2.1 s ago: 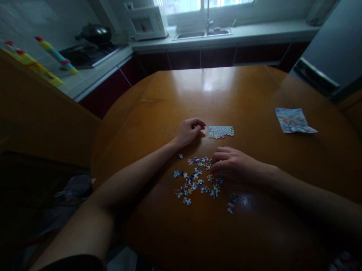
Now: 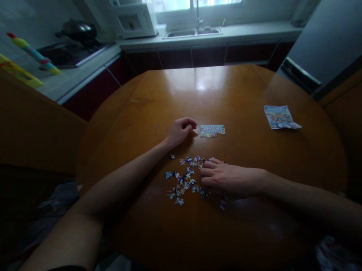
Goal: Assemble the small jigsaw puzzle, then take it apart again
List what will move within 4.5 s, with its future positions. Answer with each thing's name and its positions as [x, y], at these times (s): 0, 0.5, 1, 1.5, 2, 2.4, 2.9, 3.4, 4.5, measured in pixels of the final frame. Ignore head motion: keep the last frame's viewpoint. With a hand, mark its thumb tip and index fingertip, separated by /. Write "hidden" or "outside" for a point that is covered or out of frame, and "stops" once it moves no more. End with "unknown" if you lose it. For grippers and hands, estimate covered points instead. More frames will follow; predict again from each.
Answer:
small yellowish jigsaw piece: [210, 154] [210, 137] [212, 139] [210, 140] [213, 135] [216, 135] stops
left hand: [191, 127]/[196, 126] [200, 131]/[204, 131] [209, 147]/[214, 144] [209, 145]/[208, 140] [209, 144]/[208, 136] [207, 143]/[215, 136] [208, 144]/[215, 136] [207, 144]/[215, 136] [205, 142]/[213, 135]
right hand: [210, 189]/[211, 194] [212, 143]/[211, 139] [212, 147]/[211, 136] [214, 146]/[214, 145] [218, 140]/[216, 141] [223, 133]/[221, 136] [219, 135]/[217, 140] [223, 133]/[217, 135] [223, 127]/[219, 119]

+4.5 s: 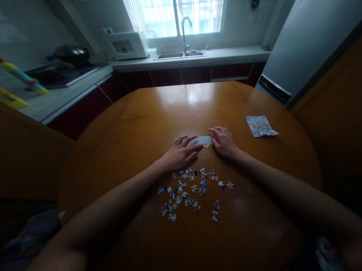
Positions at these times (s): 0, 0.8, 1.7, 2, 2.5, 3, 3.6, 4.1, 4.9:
left hand: [197, 154]/[203, 147] [187, 147]/[194, 136] stops
right hand: [212, 138]/[208, 131] [218, 134]/[213, 133] [216, 137]/[211, 137] stops

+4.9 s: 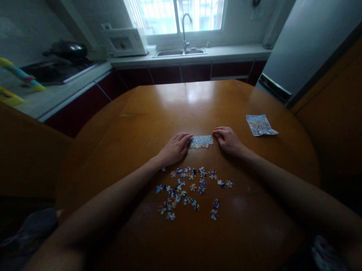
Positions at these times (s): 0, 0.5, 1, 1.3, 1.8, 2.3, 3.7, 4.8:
small blue and white jigsaw piece: [187, 200] [187, 200] [187, 200] [187, 200] [187, 200] hidden [204, 148] [204, 141]
left hand: [187, 145]/[194, 137] [187, 145]/[193, 137] [187, 145]/[194, 137] [187, 146]/[194, 137] [187, 146]/[194, 137] [187, 146]/[194, 137] [196, 149]/[197, 142] [194, 148]/[195, 144]
right hand: [216, 136]/[211, 135] [216, 136]/[211, 136] [215, 136]/[211, 137] [216, 138]/[211, 137] [199, 166]/[195, 167] [187, 204]/[190, 203] [204, 145]/[204, 145] [208, 145]/[205, 145]

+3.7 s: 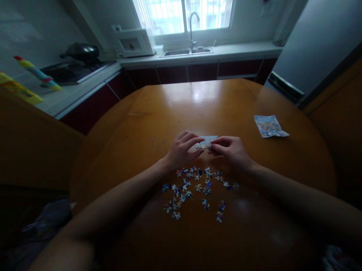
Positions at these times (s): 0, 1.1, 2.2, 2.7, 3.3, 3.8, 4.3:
left hand: [203, 149]/[204, 142] [200, 147]/[202, 144] [199, 151]/[206, 144] [200, 151]/[206, 144] [199, 151]/[207, 145] [197, 146]/[198, 135] [195, 144]/[200, 136]
right hand: [210, 146]/[211, 145] [215, 145]/[211, 146] [219, 147]/[216, 150] [220, 145]/[216, 148] [223, 141]/[220, 146] [215, 142]/[213, 132] [219, 138]/[214, 133]

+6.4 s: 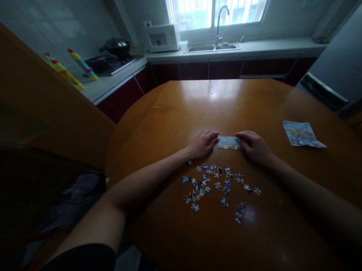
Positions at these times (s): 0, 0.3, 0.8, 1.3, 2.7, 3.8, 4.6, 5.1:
small pale multicolored jigsaw piece: [208, 190] [208, 190] [208, 190] hidden [223, 148] [223, 144] [221, 147] [220, 150]
left hand: [217, 142]/[220, 137] [217, 141]/[220, 136] [215, 139]/[219, 135] [216, 140]/[220, 135] [215, 140]/[220, 134] [221, 145]/[220, 143] [216, 142]/[220, 145] [215, 143]/[222, 149]
right hand: [241, 142]/[235, 137] [240, 142]/[235, 137] [223, 162]/[218, 158] [210, 189]/[209, 187] [223, 148]/[222, 148] [229, 145]/[227, 145] [224, 150]/[222, 153] [223, 151]/[220, 155]

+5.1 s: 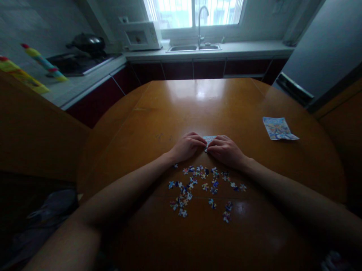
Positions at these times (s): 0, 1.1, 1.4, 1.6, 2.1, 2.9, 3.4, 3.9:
left hand: [201, 144]/[208, 149] [202, 147]/[210, 151] [200, 145]/[209, 149] [202, 147]/[210, 151] [203, 147]/[210, 150] [202, 146]/[209, 151] [198, 140]/[204, 143] [197, 138]/[201, 142]
right hand: [210, 151]/[207, 155] [221, 143]/[213, 144] stops

